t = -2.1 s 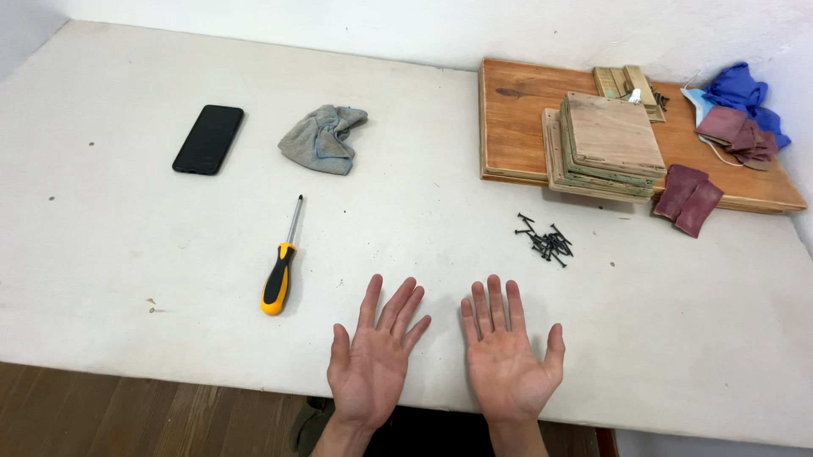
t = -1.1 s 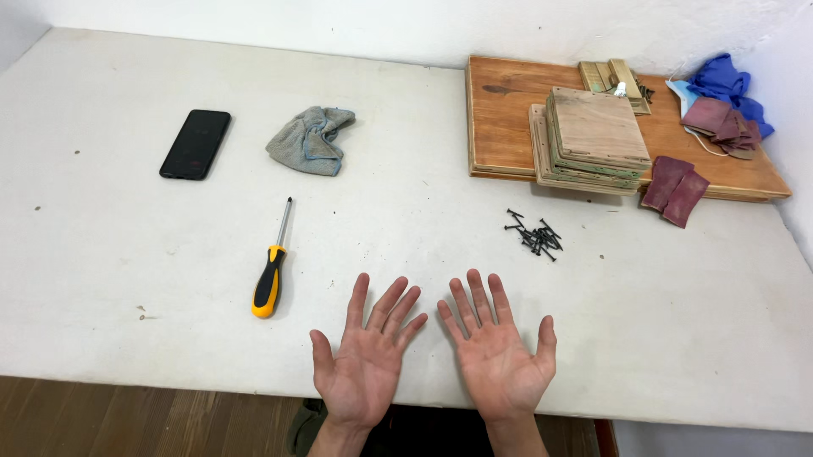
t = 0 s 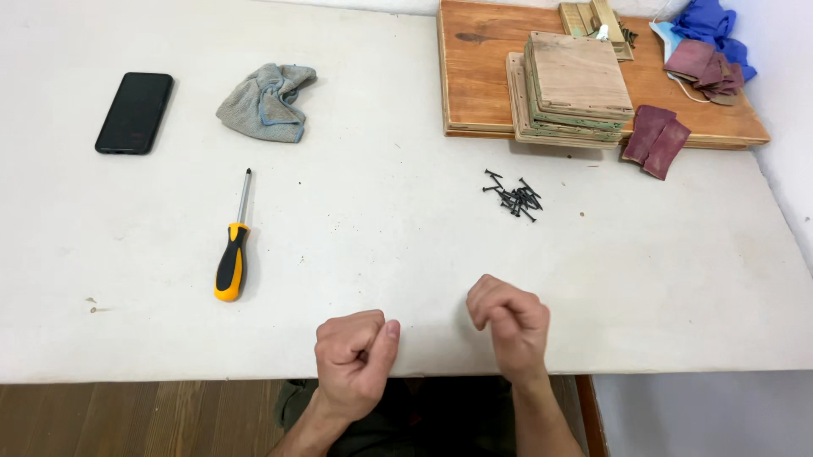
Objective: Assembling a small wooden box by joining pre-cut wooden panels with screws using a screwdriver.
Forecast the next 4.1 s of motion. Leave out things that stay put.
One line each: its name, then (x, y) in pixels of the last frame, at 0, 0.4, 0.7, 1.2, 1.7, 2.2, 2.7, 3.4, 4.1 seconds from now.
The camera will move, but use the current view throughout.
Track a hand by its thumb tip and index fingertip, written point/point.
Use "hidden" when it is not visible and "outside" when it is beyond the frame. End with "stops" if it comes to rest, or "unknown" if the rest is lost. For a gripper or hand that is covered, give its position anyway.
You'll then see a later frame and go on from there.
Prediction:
left hand: (392, 320)/(360, 365) (414, 317)/(380, 344) (416, 313)/(381, 340) (421, 303)/(387, 333) (508, 124)/(493, 107) (579, 80)/(537, 62) (582, 72)/(540, 59) (574, 86)/(534, 66) (590, 82)/(548, 60)
right hand: (488, 301)/(480, 328) (424, 313)/(434, 333) (419, 317)/(432, 337) (423, 318)/(437, 337) (632, 111)/(646, 96) (624, 86)/(639, 69) (616, 76)/(629, 60) (608, 84)/(625, 68) (618, 83)/(626, 75)

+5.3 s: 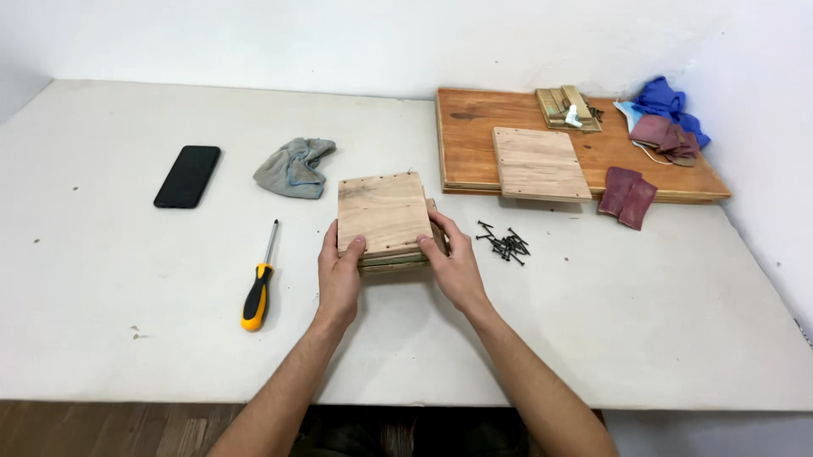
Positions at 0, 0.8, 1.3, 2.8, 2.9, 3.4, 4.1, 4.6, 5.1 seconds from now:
plywood panel with drilled holes and a dark knot: (384, 213) (383, 218) (378, 204) (379, 167) (378, 167) (367, 192) (368, 257) (343, 260) (326, 265)
stack of plywood panels: (389, 239) (387, 238) (382, 224) (384, 193) stops
left hand: (364, 232)/(340, 214) (365, 239)/(342, 221) (366, 224)/(341, 208) (362, 194)/(345, 176) (360, 200)/(340, 177) (337, 200)/(331, 178) (351, 267)/(350, 246) (337, 293)/(319, 263) (332, 303)/(314, 274)
right hand: (414, 231)/(424, 205) (412, 248)/(428, 224) (405, 228)/(419, 205) (414, 193)/(423, 172) (415, 196)/(423, 169) (429, 199)/(436, 169) (405, 230)/(401, 200) (405, 225)/(393, 207) (397, 232)/(391, 192)

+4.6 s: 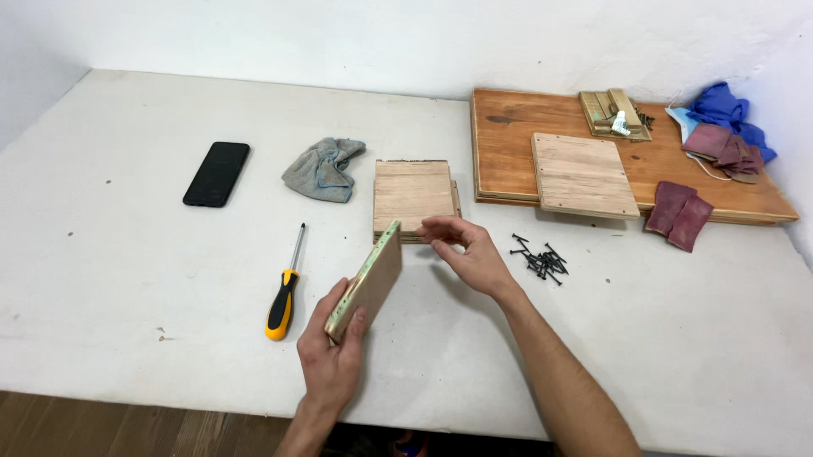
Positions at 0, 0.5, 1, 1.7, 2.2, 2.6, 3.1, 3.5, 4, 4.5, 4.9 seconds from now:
plywood panel with drilled holes and a dark knot: (368, 282) (351, 287) (346, 287) (343, 288) (341, 289) (340, 290) (343, 289) (347, 288) (366, 285) (367, 285) (361, 283)
plywood panel with a green edge: (413, 194) (413, 194) (397, 184) (376, 227) (417, 296) (417, 314) (423, 304) (429, 301) (415, 324) (405, 338) (393, 334)
left hand: (360, 315)/(342, 281) (355, 324)/(337, 292) (352, 324)/(335, 291) (348, 325)/(333, 296) (348, 327)/(330, 297) (347, 328)/(328, 299) (351, 334)/(328, 298) (353, 336)/(331, 292) (369, 352)/(350, 285) (381, 354)/(355, 283) (379, 351)/(337, 279)
right hand: (434, 242)/(423, 223) (424, 247)/(421, 205) (419, 240)/(412, 210) (452, 242)/(429, 214) (483, 292)/(478, 272) (473, 313)/(465, 298) (466, 314)/(460, 299) (469, 308)/(465, 289) (474, 318)/(468, 299) (475, 330)/(468, 308) (460, 338)/(454, 319)

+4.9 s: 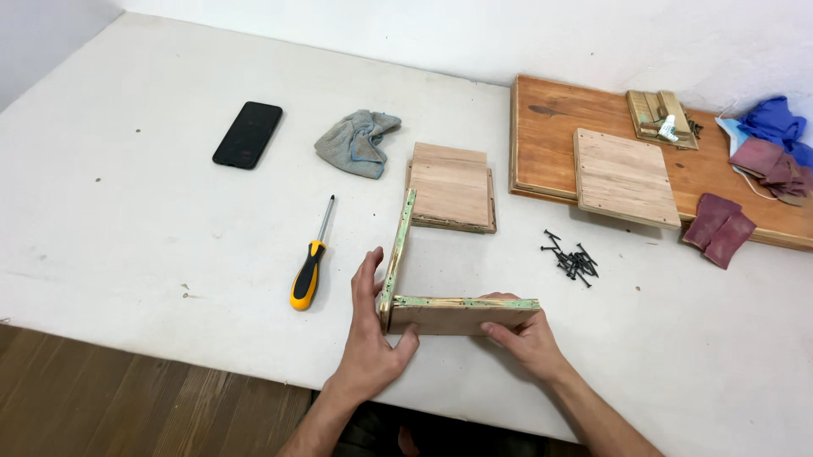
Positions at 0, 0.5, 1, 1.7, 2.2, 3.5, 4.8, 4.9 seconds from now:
plywood panel with drilled holes and a dark knot: (398, 258) (398, 255) (395, 251) (411, 263) (416, 265) (421, 262) (403, 262) (389, 261)
plywood panel with a green edge: (462, 315) (460, 314) (464, 309) (493, 330) (499, 330) stops
left hand: (410, 329)/(374, 252) (409, 313)/(388, 266) (394, 318)/(379, 269) (419, 338)/(401, 290) (415, 338)/(400, 295) (422, 338)/(406, 301) (398, 332)/(389, 308) (373, 323)/(371, 298)
right hand: (485, 325)/(479, 305) (483, 320)/(492, 269) (412, 318)/(376, 276) (429, 338)/(409, 291) (443, 335)/(405, 286) (469, 338)/(411, 281) (467, 335)/(426, 281) (469, 333)/(426, 278)

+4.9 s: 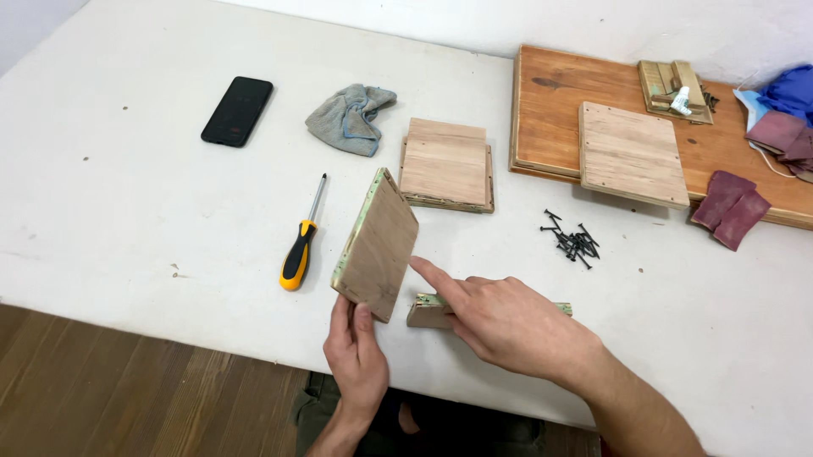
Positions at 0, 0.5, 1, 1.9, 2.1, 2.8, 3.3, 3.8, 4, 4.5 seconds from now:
plywood panel with drilled holes and a dark knot: (376, 244) (377, 245) (411, 244) (430, 187) (438, 183) (446, 227) (418, 256) (415, 255) (408, 256) (406, 253)
plywood panel with a green edge: (489, 312) (489, 310) (496, 309) (505, 311) (511, 312) (521, 321) (483, 312) (472, 317) stops
black screw: hidden hidden hidden hidden hidden (467, 243) (380, 305) stops
left hand: (359, 307)/(358, 282) (371, 315)/(361, 294) (409, 321)/(399, 293) (597, 198)/(577, 210) (549, 219)/(550, 227) (460, 250)/(460, 251) (373, 305)/(382, 303) (373, 304)/(375, 306) (377, 306)/(380, 305) (394, 317)/(379, 280)
right hand: (455, 318)/(412, 261) (453, 315)/(428, 284) (449, 320)/(397, 270) (416, 311)/(399, 263) (439, 310)/(410, 268) (447, 330)/(451, 299) (437, 318)/(428, 273) (438, 319)/(430, 277) (434, 320)/(421, 277) (426, 327)/(414, 277)

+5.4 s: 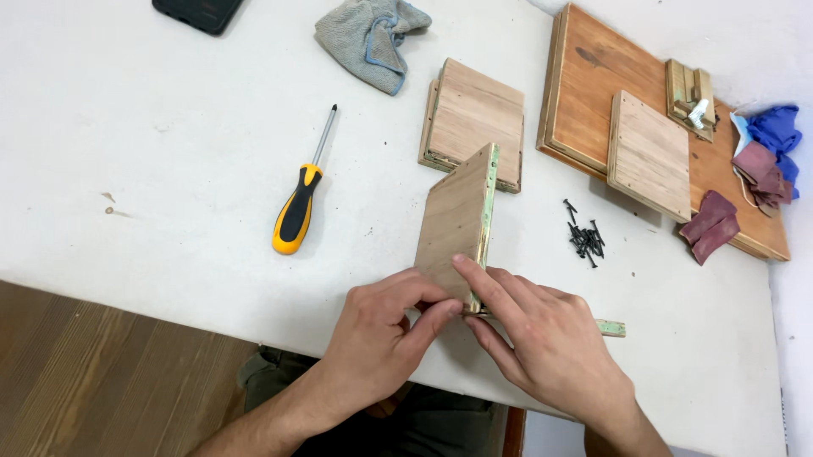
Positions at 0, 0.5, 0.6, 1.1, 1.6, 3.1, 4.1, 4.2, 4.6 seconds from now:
plywood panel with drilled holes and a dark knot: (457, 228) (460, 235) (457, 239) (456, 247) (455, 236) (459, 218) stops
plywood panel with a green edge: (546, 324) (548, 321) (547, 323) hidden hidden (553, 313) (556, 306) stops
black screw: (460, 311) (461, 309) (459, 306) (436, 292) (447, 294) hidden hidden hidden hidden
left hand: (455, 302)/(455, 314) (454, 307)/(458, 307) (452, 304)/(454, 305) (438, 282)/(436, 288) (442, 283)/(443, 292) (463, 299)/(463, 299) (459, 302)/(468, 294) (463, 298)/(466, 296) (460, 300)/(467, 305)
right hand: (472, 322)/(462, 259) (479, 332)/(471, 254) (485, 341)/(465, 260) (498, 334)/(494, 264) (485, 311)/(467, 271) (464, 314)/(459, 278) (457, 314)/(466, 278) stops

